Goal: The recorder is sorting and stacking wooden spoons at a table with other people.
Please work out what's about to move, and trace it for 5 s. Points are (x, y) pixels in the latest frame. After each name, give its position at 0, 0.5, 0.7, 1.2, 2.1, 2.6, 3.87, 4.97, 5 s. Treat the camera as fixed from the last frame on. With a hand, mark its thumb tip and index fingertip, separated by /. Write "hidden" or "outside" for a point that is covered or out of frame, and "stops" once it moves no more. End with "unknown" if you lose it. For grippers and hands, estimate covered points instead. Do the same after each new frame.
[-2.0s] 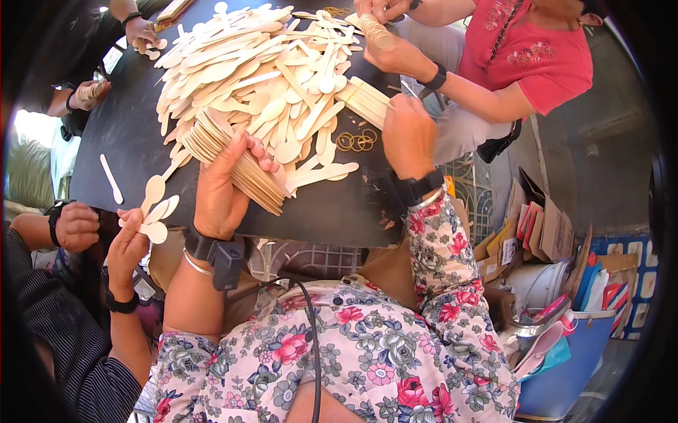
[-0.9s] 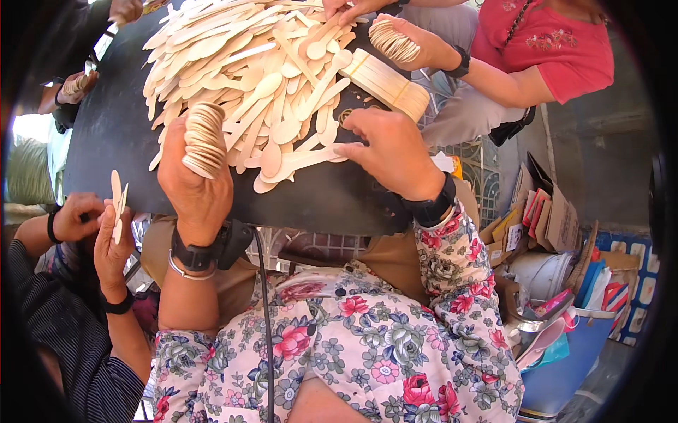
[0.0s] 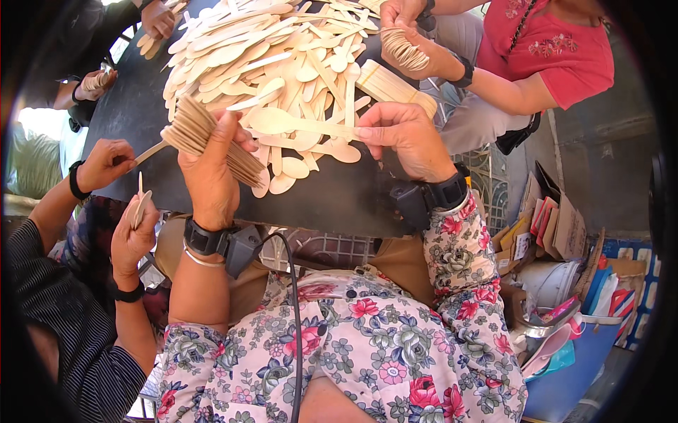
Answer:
stack of wooden spoons: (212, 143) (232, 148) (239, 150) (188, 151) (288, 168) (309, 192) (161, 144) (229, 147) (228, 146)
wooden spoon: (300, 124) (260, 111) (255, 127) hidden hidden hidden hidden hidden hidden
wooden spoon: hidden hidden hidden (293, 154) (330, 169) (322, 144) hidden hidden hidden
wooden spoon: hidden hidden hidden hidden hidden hidden (242, 90) (275, 134) (275, 133)
left hand: (230, 118)/(230, 112) (235, 117)/(250, 101) (243, 121)/(258, 104) (186, 123)/(199, 122) (290, 167)/(295, 131) (310, 187)/(316, 156) (184, 125)/(184, 120) (241, 119)/(251, 114) (240, 119)/(253, 113)
right hand: (362, 133)/(362, 134) (326, 132)/(320, 137) (309, 146)/(305, 154) (333, 154)/(340, 146) (315, 156)/(314, 153) (332, 131)/(325, 133) (271, 100)/(262, 87) (304, 143)/(295, 151) (303, 144)/(294, 152)

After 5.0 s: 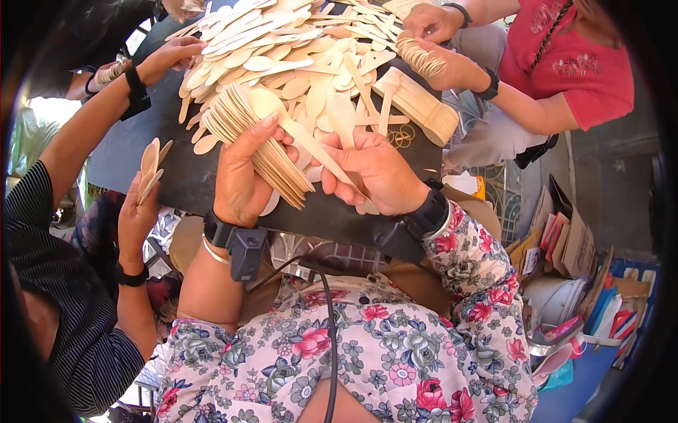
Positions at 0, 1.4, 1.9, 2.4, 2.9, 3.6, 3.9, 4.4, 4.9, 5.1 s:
stack of wooden spoons: (254, 145) (236, 139) (222, 140) (286, 178) (235, 149) (281, 156) (280, 154) (276, 164) (284, 160) (279, 164)
wooden spoon: (345, 129) hidden (370, 122) (371, 111) (362, 135) (306, 129) hidden hidden hidden hidden
wooden spoon: hidden (355, 122) (298, 132) (296, 127) hidden hidden hidden hidden hidden hidden
left hand: (268, 119)/(281, 113) (245, 118)/(257, 117) (236, 117)/(239, 125) (299, 163)/(296, 124) (267, 135)/(264, 130) (323, 163)/(313, 138) (317, 157)/(308, 136) (293, 154)/(307, 133) (309, 156)/(316, 150) (288, 150)/(299, 123)
right hand: (330, 148)/(320, 155) (343, 129)/(340, 128) (351, 127)/(335, 142) (347, 129)/(343, 134) (356, 103)/(314, 126) (324, 127)/(316, 118) (315, 132)/(313, 133) (304, 240)/(293, 217) (303, 230)/(301, 155) (304, 227)/(305, 223)

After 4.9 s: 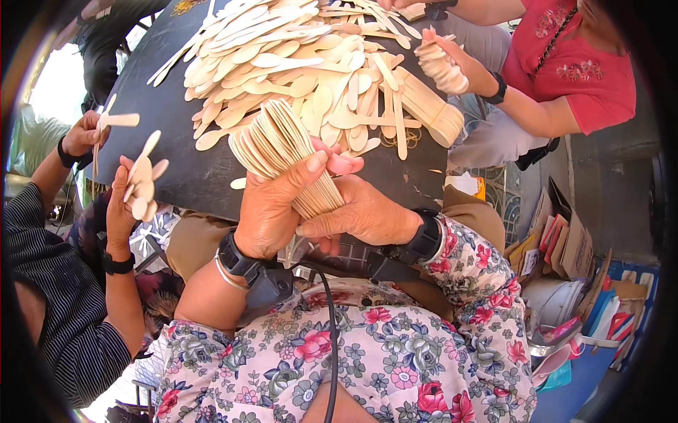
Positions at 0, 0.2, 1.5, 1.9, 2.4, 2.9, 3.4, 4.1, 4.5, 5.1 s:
stack of wooden spoons: (288, 159) (283, 163) (285, 173) (280, 160) (263, 161) (292, 167) (290, 162) (290, 159) (272, 155) (282, 162)
wooden spoon: (399, 121) (399, 121) (399, 121) (399, 121) (394, 115) (390, 110) (339, 127) (311, 133) hidden hidden
wooden spoon: hidden hidden hidden hidden hidden hidden hidden (373, 120) (373, 120) (342, 108)
left hand: (316, 155)/(322, 149) (294, 148)/(305, 120) (275, 133)/(279, 113) (297, 158)/(313, 145) (245, 118)/(260, 126) (297, 134)/(305, 140) (301, 136)/(308, 132) (304, 135)/(312, 122) (276, 127)/(288, 121) (294, 133)/(303, 132)
right hand: (307, 230)/(305, 153) (308, 228)/(308, 224) (301, 214)/(313, 231) (294, 217)/(305, 224) (384, 119)/(387, 127) (395, 117)/(399, 119) (359, 152)/(359, 151) (342, 164)/(345, 161) (345, 167)/(343, 157) (369, 121)/(373, 122)

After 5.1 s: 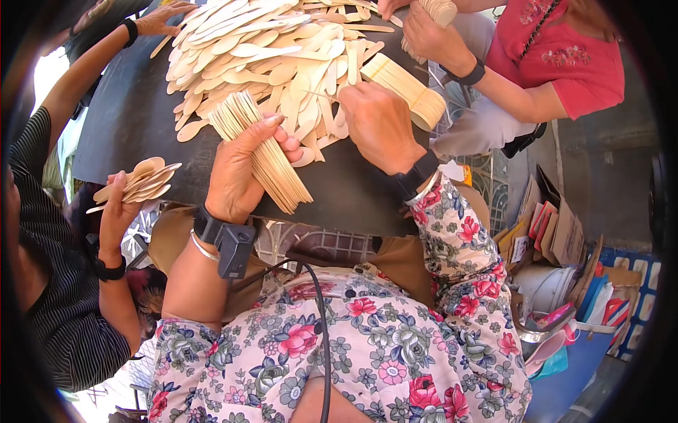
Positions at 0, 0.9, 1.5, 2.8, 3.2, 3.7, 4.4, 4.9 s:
stack of wooden spoons: (261, 151) (237, 140) (192, 145) (196, 131) (209, 131) (253, 129) (216, 119) (212, 113)
wooden spoon: hidden hidden (260, 142) (282, 156) (282, 156) (305, 152) (277, 163) (281, 150)
left hand: (272, 121)/(281, 120) (244, 112)/(260, 114) (193, 112)/(210, 102) (201, 106)/(208, 101) (219, 105)/(225, 102) (273, 102)/(274, 102) (227, 95)/(234, 92) (239, 106)/(236, 98)
right hand: (348, 108)/(353, 108) (321, 125)/(324, 123) (307, 144)/(311, 140) (323, 128)/(329, 128) (317, 138)/(327, 135) (322, 137)/(329, 137) (326, 154)/(332, 151) (337, 136)/(331, 131)

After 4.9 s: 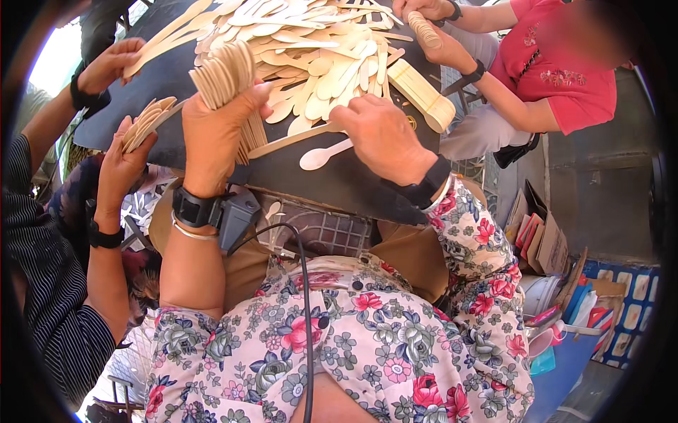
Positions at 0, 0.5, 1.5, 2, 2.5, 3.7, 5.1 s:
stack of wooden spoons: (230, 93) (288, 111) (240, 105) (248, 108) (252, 116) (249, 118) (253, 113)
wooden spoon: (291, 140) (303, 146) hidden hidden hidden hidden hidden
wooden spoon: (328, 152) (328, 152) (308, 144) (315, 133) (327, 135) hidden hidden
left hand: (260, 89)/(256, 81) (318, 134)/(311, 118) (263, 90)/(266, 85) (271, 93)/(274, 86) (279, 101)/(279, 95) (264, 96)/(269, 95) (272, 93)/(271, 89)
right hand: (349, 131)/(343, 126) (340, 115)/(341, 107) (337, 157)/(343, 154) (332, 150)/(341, 148) (341, 147)/(340, 142) (348, 138)/(354, 136) (438, 97)/(443, 102)

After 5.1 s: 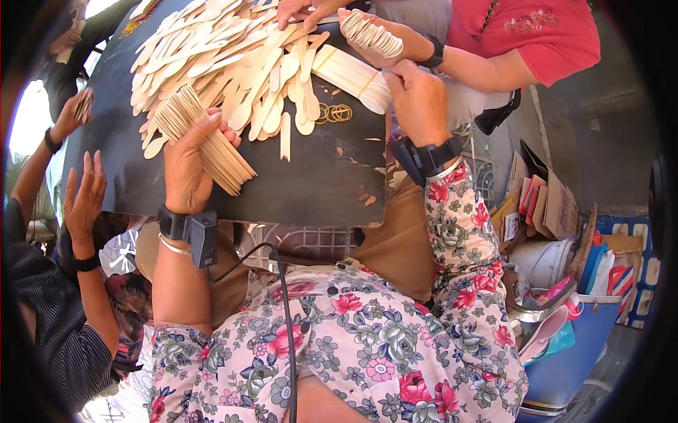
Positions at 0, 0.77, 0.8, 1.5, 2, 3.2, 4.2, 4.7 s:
stack of wooden spoons: (204, 140) (193, 141) (193, 142) (194, 142) (193, 140) (165, 148) (181, 141) (183, 146)
broken wooden spoon handle: (285, 137) (348, 112) (351, 111) (401, 95) hidden hidden hidden hidden
small bunch of wooden spoons: hidden hidden hidden (307, 99) (307, 99) (307, 99) (319, 90) (285, 102)
left hand: (215, 117)/(217, 112) (206, 118)/(210, 111) (206, 118)/(210, 111) (203, 120)/(207, 115) (202, 117)/(205, 112) (172, 124)/(176, 115) (191, 116)/(193, 108) (192, 121)/(197, 113)
right hand: (389, 75)/(398, 79) (305, 143)/(312, 142) (309, 141)/(313, 142) (411, 102)/(410, 104) (367, 101)/(375, 104) (239, 103)/(223, 90) (328, 84)/(320, 83) (322, 86)/(316, 84)

